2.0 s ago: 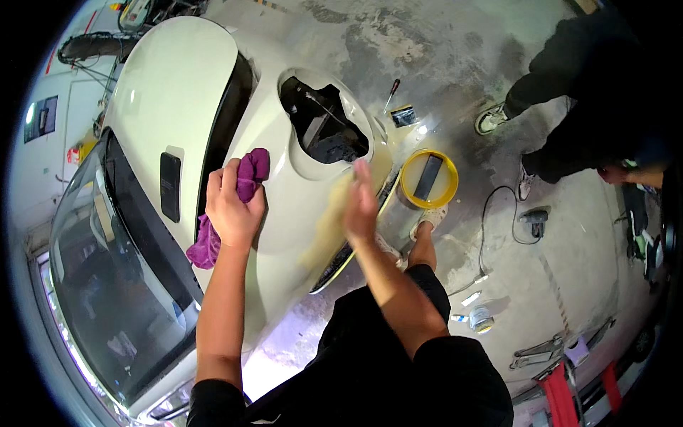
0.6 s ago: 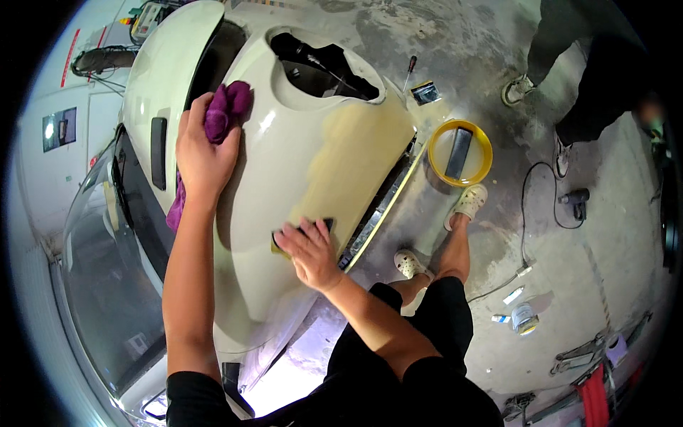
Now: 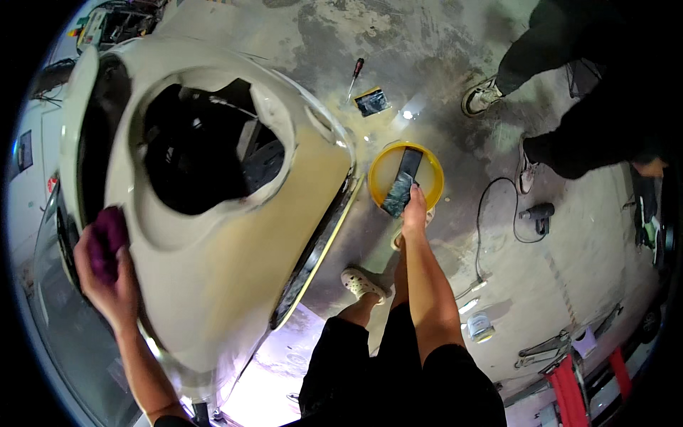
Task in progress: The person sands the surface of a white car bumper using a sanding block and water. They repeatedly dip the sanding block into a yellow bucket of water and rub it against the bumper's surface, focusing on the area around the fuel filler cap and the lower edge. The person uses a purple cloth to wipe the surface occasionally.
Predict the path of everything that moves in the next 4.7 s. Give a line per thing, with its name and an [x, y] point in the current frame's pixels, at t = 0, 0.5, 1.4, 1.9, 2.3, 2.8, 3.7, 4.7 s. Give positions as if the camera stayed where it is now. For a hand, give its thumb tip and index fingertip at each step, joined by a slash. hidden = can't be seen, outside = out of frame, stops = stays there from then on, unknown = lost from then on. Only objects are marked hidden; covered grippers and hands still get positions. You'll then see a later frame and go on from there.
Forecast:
purple cloth: [107, 241] [67, 312] [124, 244] [117, 248] [121, 250] [118, 245] [120, 250] [114, 240]
small black and yellow sanding block: [398, 196] [377, 179] [316, 132] [298, 136] [293, 118] [260, 86] [289, 110] [274, 80]
left hand: [114, 249]/[91, 224] [89, 306]/[62, 298] [130, 259]/[103, 229] [125, 256]/[98, 233] [128, 258]/[101, 233] [126, 254]/[101, 229] [129, 258]/[103, 234] [123, 245]/[98, 225]
right hand: [412, 185]/[406, 186] [414, 177]/[418, 175] [317, 144]/[315, 125] [300, 150]/[294, 129] [303, 129]/[290, 111] [263, 96]/[249, 79] [289, 128]/[284, 100] [262, 86]/[279, 74]

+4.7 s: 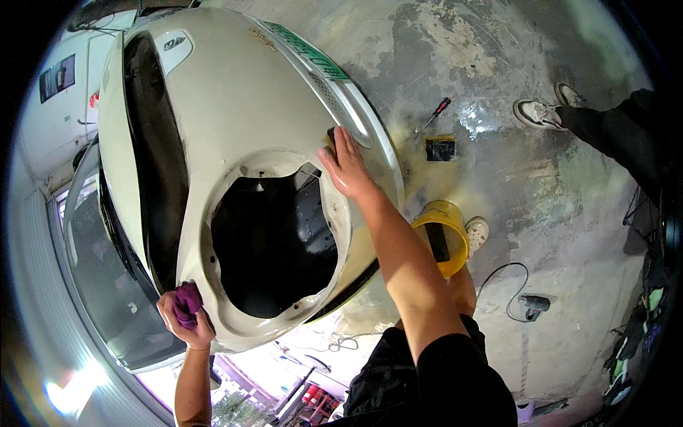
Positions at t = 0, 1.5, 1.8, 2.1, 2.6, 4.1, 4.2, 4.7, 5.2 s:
purple cloth: [188, 303] [188, 312] [190, 316] [188, 313] [191, 315] [237, 184] [240, 185] stops
small black and yellow sanding block: [333, 141] [327, 136] [341, 166] [340, 151] [340, 151] [308, 167] [327, 185] [306, 168] [307, 137]
left hand: [196, 307]/[171, 291] [197, 316]/[173, 302] [197, 318]/[175, 304] [197, 318]/[174, 303] [202, 320]/[175, 304] [241, 201]/[244, 167] [242, 202]/[246, 170] [243, 199]/[238, 166] [244, 196]/[241, 165]
right hand: [319, 153]/[340, 128] [331, 158]/[330, 142] [340, 173]/[340, 156] [338, 159]/[336, 143] [338, 158]/[336, 142] [311, 181]/[306, 155] [323, 196]/[319, 170] [308, 183]/[306, 157] [308, 155]/[308, 130]

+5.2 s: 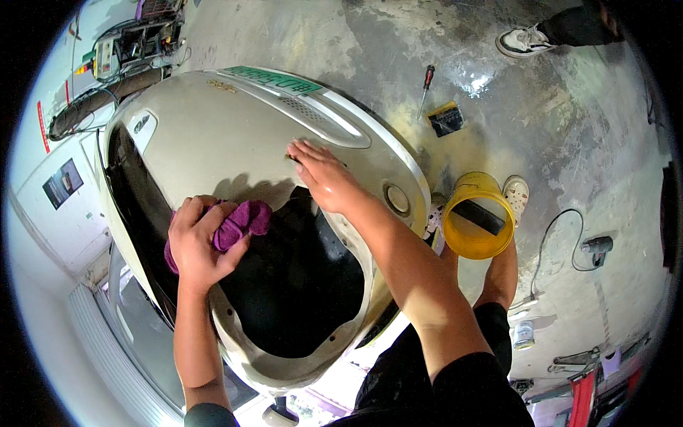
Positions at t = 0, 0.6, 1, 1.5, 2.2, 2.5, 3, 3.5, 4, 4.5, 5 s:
small black and yellow sanding block: [297, 157] [334, 180] [321, 153] [331, 171] [305, 188] [360, 226] [370, 233] [354, 184] [364, 214] [350, 161] [338, 170]
right hand: [304, 175]/[295, 150] [329, 187]/[326, 167] [320, 161]/[317, 145] [332, 191]/[331, 167] [311, 205]/[303, 175] [357, 243]/[361, 215] [363, 243]/[371, 215] [323, 193]/[361, 170] [333, 231]/[372, 202] [321, 162]/[352, 152] [337, 173]/[354, 152]

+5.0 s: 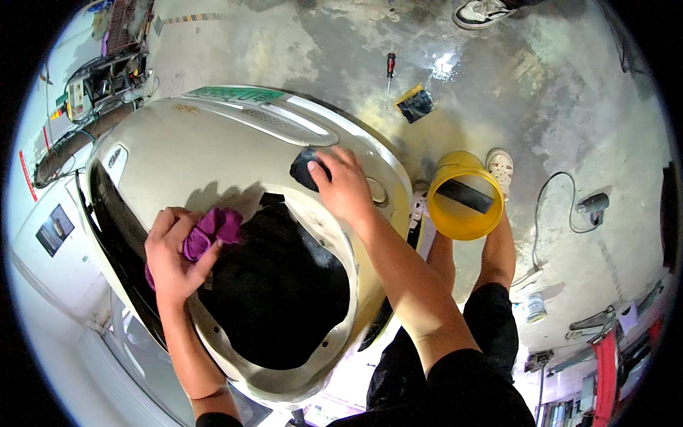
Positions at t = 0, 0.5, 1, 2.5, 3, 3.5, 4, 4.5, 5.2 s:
purple cloth: [211, 232] [217, 287] [492, 292] [240, 401] [251, 400] [266, 400] stops
small black and yellow sanding block: [309, 169] [415, 170] [469, 210] hidden hidden [403, 141] [385, 184] [392, 190] [391, 217]
left hand: [217, 245]/[200, 218] [225, 307]/[190, 271] [508, 306]/[493, 283] [229, 426]/outside unknown
right hand: [309, 172]/[324, 148] [420, 166]/[427, 174] [478, 202]/[470, 196] [442, 96]/[444, 95] [462, 100]/[459, 94] [406, 143]/[399, 133] [387, 188]/[372, 175] [389, 195]/[377, 181] [390, 232]/[378, 220]

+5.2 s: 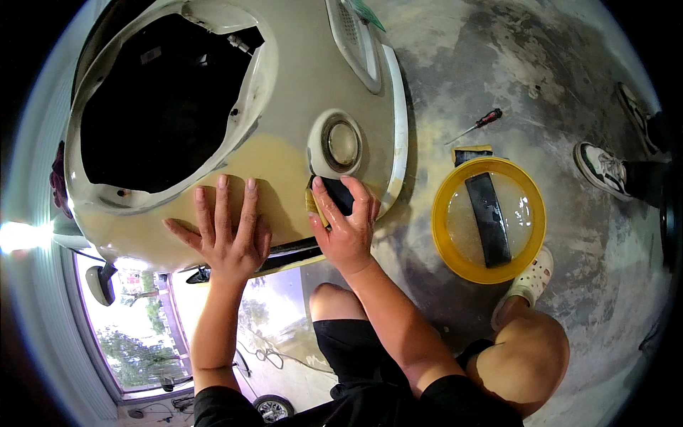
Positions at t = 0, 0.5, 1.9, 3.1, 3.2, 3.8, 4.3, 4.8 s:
small black and yellow sanding block: [331, 197] [318, 173] [328, 170] [328, 186] [327, 192] [393, 198] [424, 204] [440, 207]
left hand: [254, 218]/[250, 182] [258, 218]/[254, 183] [265, 219]/[255, 185] [263, 219]/[256, 185] [263, 218]/[255, 183] [329, 188]/[311, 144] [332, 229]/[321, 188] [339, 208]/[313, 159]
right hand: [315, 212]/[316, 179] [305, 180]/[312, 145] [323, 188]/[309, 161] [312, 189]/[315, 154] [314, 193]/[315, 158] [393, 209]/[393, 199] [452, 214]/[455, 213] [438, 218]/[439, 215]

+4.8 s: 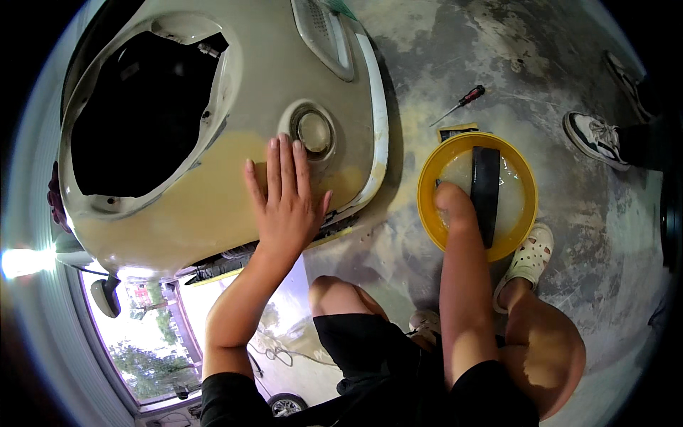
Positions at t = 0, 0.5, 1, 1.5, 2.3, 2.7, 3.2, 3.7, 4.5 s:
small black and yellow sanding block: [440, 187] [379, 133] [342, 152] [378, 167] [349, 177] [335, 182] [335, 178] [378, 149] [370, 93]
left hand: [327, 193]/[295, 145] [330, 218]/[333, 177] [271, 219]/[277, 189] [322, 203]/[330, 165] [247, 211]/[257, 184] [239, 201]/[249, 174] [256, 188]/[267, 154] [256, 184]/[265, 152] [257, 201]/[256, 171]
right hand: [438, 199]/[439, 195] [381, 151]/[380, 141] [326, 176]/[350, 148] [371, 177]/[369, 163] [325, 193]/[334, 169] [329, 197]/[332, 168] [330, 195]/[335, 174] [372, 161]/[380, 146] [367, 97]/[375, 86]

